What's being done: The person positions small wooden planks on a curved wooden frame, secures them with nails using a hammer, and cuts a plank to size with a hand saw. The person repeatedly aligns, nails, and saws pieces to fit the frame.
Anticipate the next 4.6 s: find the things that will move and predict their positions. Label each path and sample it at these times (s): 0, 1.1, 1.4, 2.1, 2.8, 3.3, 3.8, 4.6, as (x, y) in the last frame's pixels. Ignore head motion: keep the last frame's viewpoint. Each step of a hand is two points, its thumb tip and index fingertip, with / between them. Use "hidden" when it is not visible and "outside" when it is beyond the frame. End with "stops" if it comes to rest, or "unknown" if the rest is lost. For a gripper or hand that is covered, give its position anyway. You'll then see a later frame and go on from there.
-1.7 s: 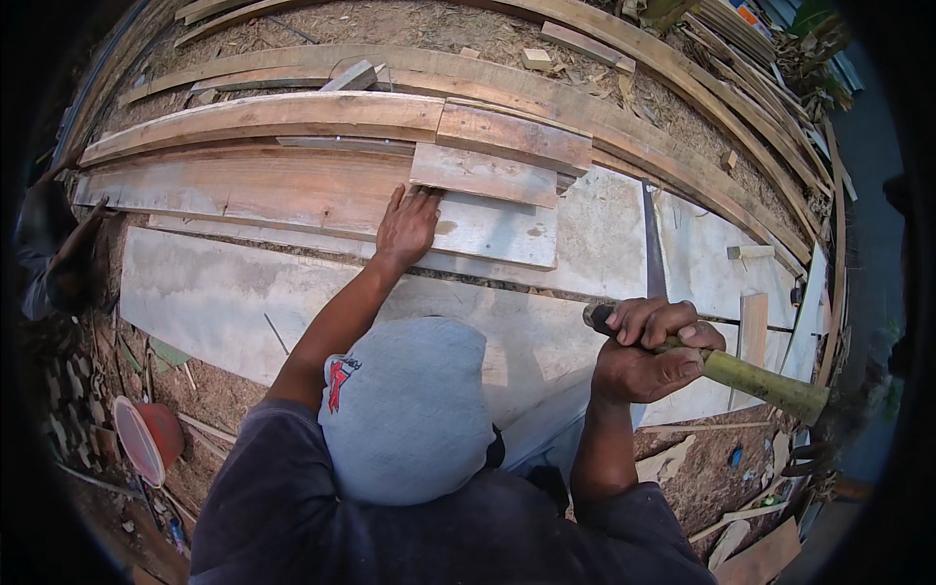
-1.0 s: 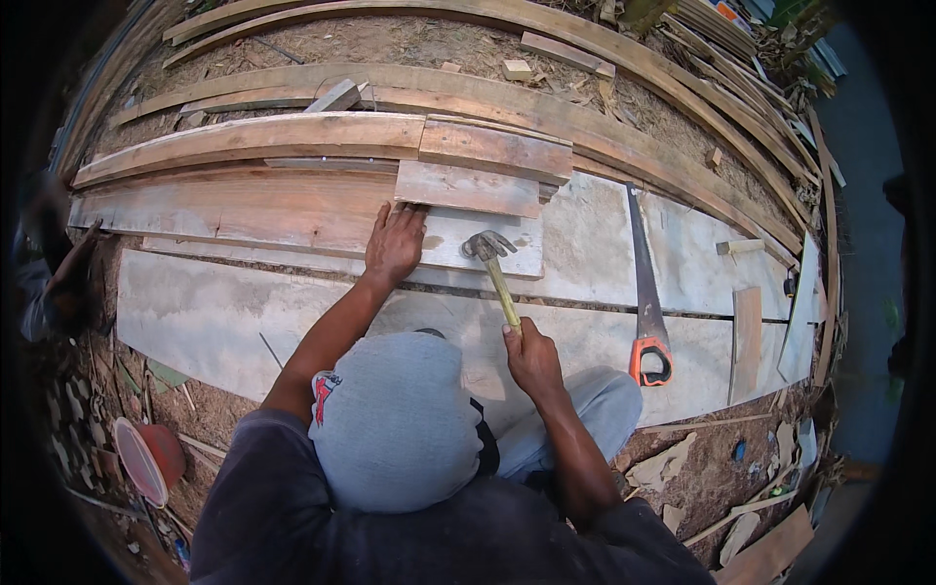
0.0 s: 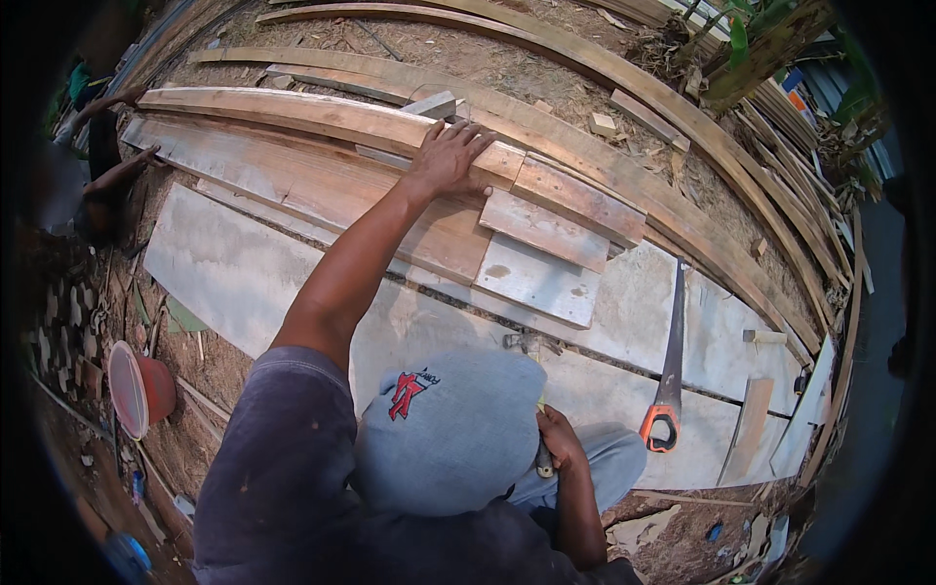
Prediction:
hand saw with orange handle: (671, 373) (671, 373) (671, 373) (671, 373) (671, 373) (668, 364) (669, 362) (723, 360)
long wooden frame with nailed planks: (395, 197) (414, 200) (411, 197) (417, 188) (427, 132) (418, 124) (417, 129) (435, 130)
left hand: (489, 189)/(494, 133) (384, 240)/(384, 249) (371, 239)/(383, 251) (357, 217)/(380, 213) (409, 107)/(414, 122) (458, 190)/(421, 151) (516, 194)/(514, 123) (568, 229)/(592, 147)
right hand: (531, 408)/(524, 413) (573, 320)/(584, 307) (569, 320)/(578, 306) (595, 309)/(600, 306) (674, 231)/(655, 236) (659, 432)/(678, 426) (646, 443)/(654, 438) (717, 404)/(723, 403)

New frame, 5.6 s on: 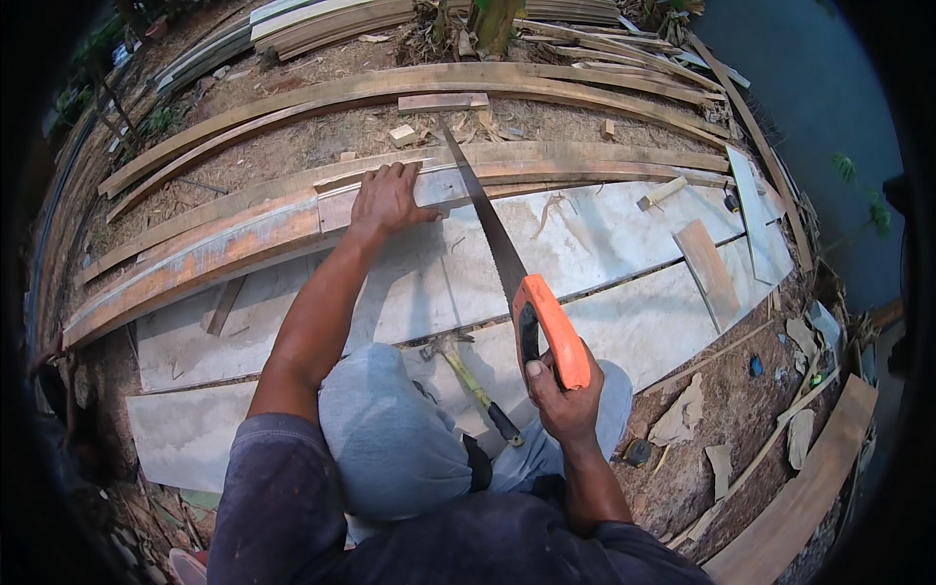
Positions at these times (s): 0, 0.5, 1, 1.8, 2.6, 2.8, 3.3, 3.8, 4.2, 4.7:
hand saw with orange handle: (507, 263) (496, 225) (494, 225) (511, 161) (517, 302) (508, 183) (506, 217) (507, 241) (492, 168) (494, 162)
left hand: (435, 218)/(412, 165) (434, 217)/(410, 166) (430, 219)/(411, 164) (422, 217)/(399, 167) (419, 216)/(399, 164) (418, 212)/(399, 158) (417, 202)/(393, 150) (414, 198)/(392, 147) stops
right hand: (532, 371)/(542, 376) (502, 299)/(510, 300) (507, 306)/(508, 303) (478, 221)/(485, 222) (500, 393)/(503, 363) (474, 247)/(483, 253) (476, 302)/(486, 301) (484, 330)/(489, 314) (464, 248)/(473, 248) (466, 231)/(476, 230)

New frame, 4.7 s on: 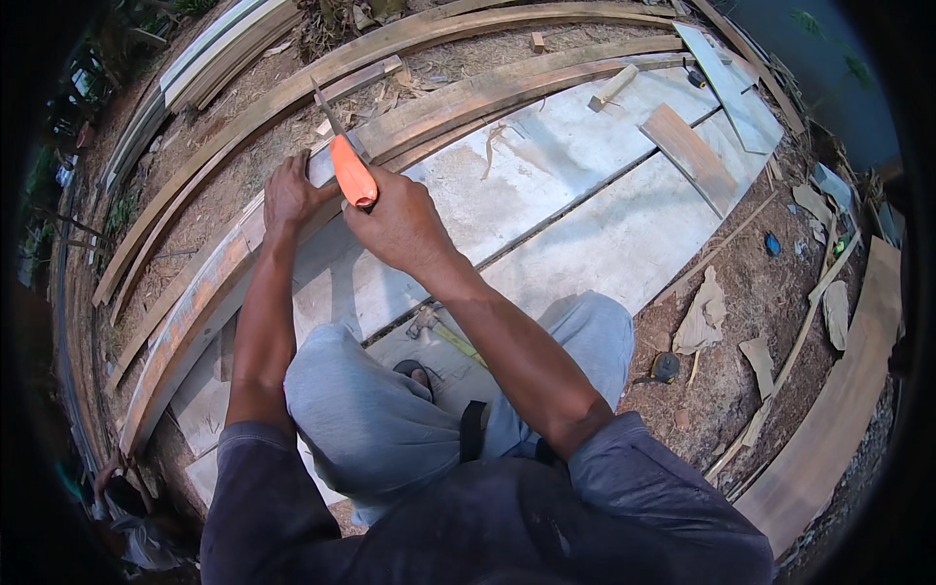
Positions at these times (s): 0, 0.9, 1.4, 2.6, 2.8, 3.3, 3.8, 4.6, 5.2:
hand saw with orange handle: (339, 140) (339, 135) (365, 170) (378, 184) (350, 144) (358, 157) (386, 204) (371, 187) (452, 297)
right hand: (364, 211)/(378, 204) (355, 199)/(370, 188) (395, 258)/(403, 245) (408, 266)/(410, 251) (379, 228)/(386, 219) (392, 249)/(398, 239) (424, 301)/(428, 283) (411, 273)/(417, 262) (479, 370)/(477, 346)

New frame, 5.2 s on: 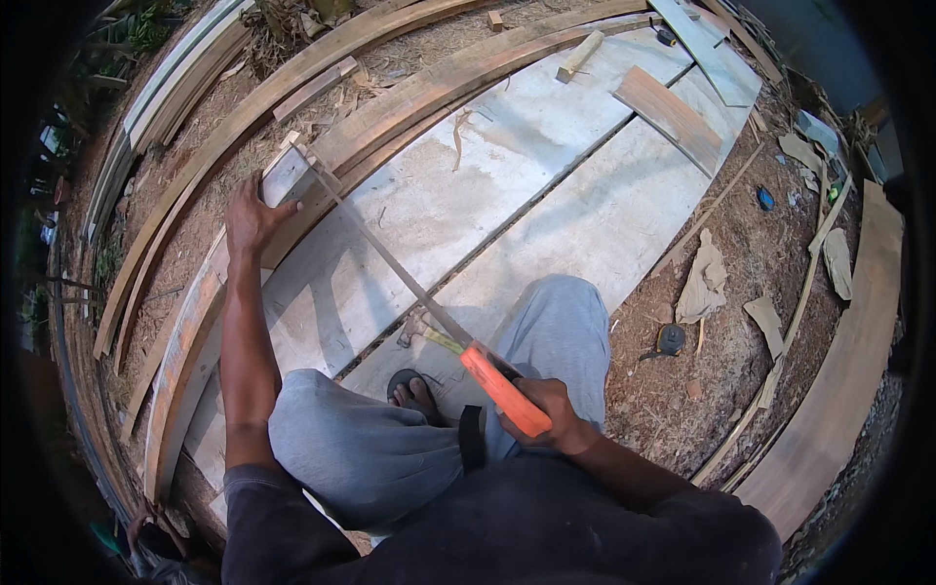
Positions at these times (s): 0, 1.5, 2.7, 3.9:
hand saw with orange handle: (431, 307) (371, 240) (367, 253) (411, 220)
long wooden frame with nailed planks: (200, 300) (197, 304) (196, 298) (192, 327)
left hand: (296, 205)/(255, 172) (291, 203)/(247, 174) (291, 200)/(249, 168) (247, 272)/(205, 249)
right hand: (471, 379)/(464, 356) (412, 304)/(409, 281) (412, 317)/(412, 301) (503, 268)/(502, 241)

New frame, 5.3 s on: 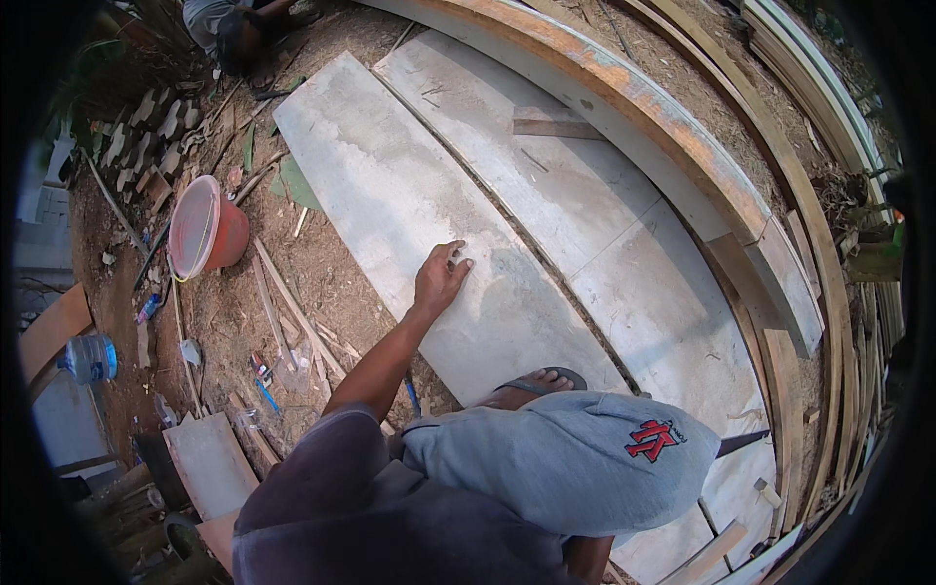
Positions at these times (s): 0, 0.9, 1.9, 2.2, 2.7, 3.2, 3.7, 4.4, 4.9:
claw hammer with yellow-green handle: (640, 454) (640, 454) (667, 428) hidden hidden hidden (676, 457) (706, 454) (790, 383)
red plastic bucket of nails: (208, 230) (207, 231) (260, 272) (303, 313) (318, 321) stops
small metal nail: hidden hidden hidden hidden hidden hidden (332, 240) (764, 158) (735, 175)
left hand: (472, 263)/(464, 245) (248, 249)/(222, 236) (262, 304)/(256, 288) (359, 363)/(350, 343) (319, 290)/(323, 288) (320, 288)/(322, 291) (338, 258)/(339, 257) (758, 162)/(746, 156) (730, 183)/(725, 171)
right hand: (652, 438)/(654, 440) (667, 447)/(667, 448) (665, 438)/(668, 434) (673, 436)/(677, 430) (683, 443)/(692, 436) (687, 452)/(698, 442) (660, 459)/(672, 445) (681, 447)/(683, 437) (767, 388)/(759, 396)

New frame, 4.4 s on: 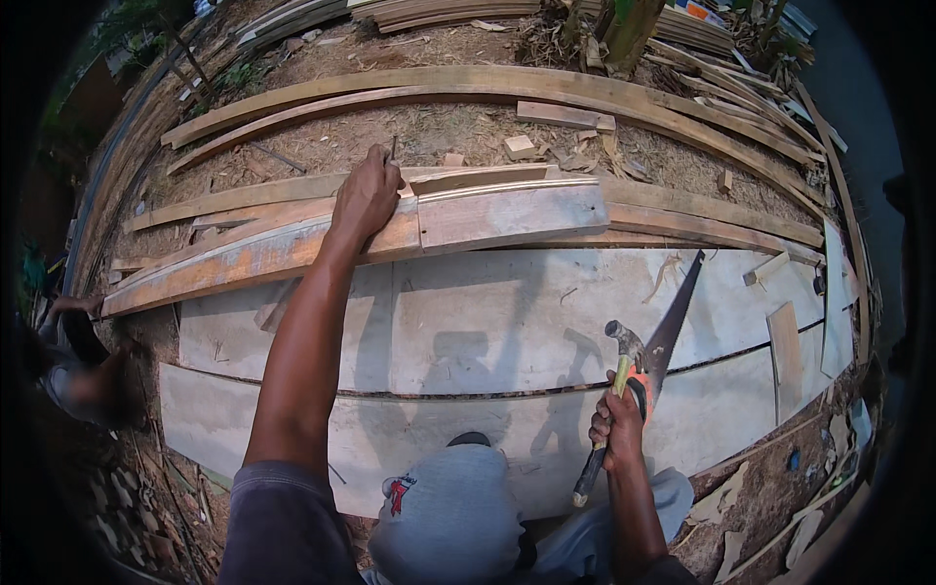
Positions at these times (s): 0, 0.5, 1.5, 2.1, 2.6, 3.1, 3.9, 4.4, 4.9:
claw hammer with yellow-green handle: (614, 398) (615, 320) (542, 430) (338, 419) (322, 434) (396, 355) (428, 305) (455, 302) (415, 356)
small metal nail: (393, 148) (397, 186) (395, 229) (392, 180) (464, 249) (472, 255) (466, 248) (472, 243) hidden
left hand: (389, 161)/(384, 165) (394, 203)/(388, 195) (391, 238)/(390, 236) (386, 203)/(380, 209) (451, 250)/(454, 247) (468, 260)/(467, 254) (465, 252)/(459, 241) (465, 253)/(457, 232) (493, 242)/(521, 150)
right hand: (610, 393)/(607, 381) (614, 283)/(627, 283) (538, 442)/(523, 454) (342, 401)/(347, 396) (332, 430)/(351, 435) (402, 380)/(437, 393) (421, 335)/(451, 343) (483, 350)/(510, 358) (420, 372)/(431, 376)

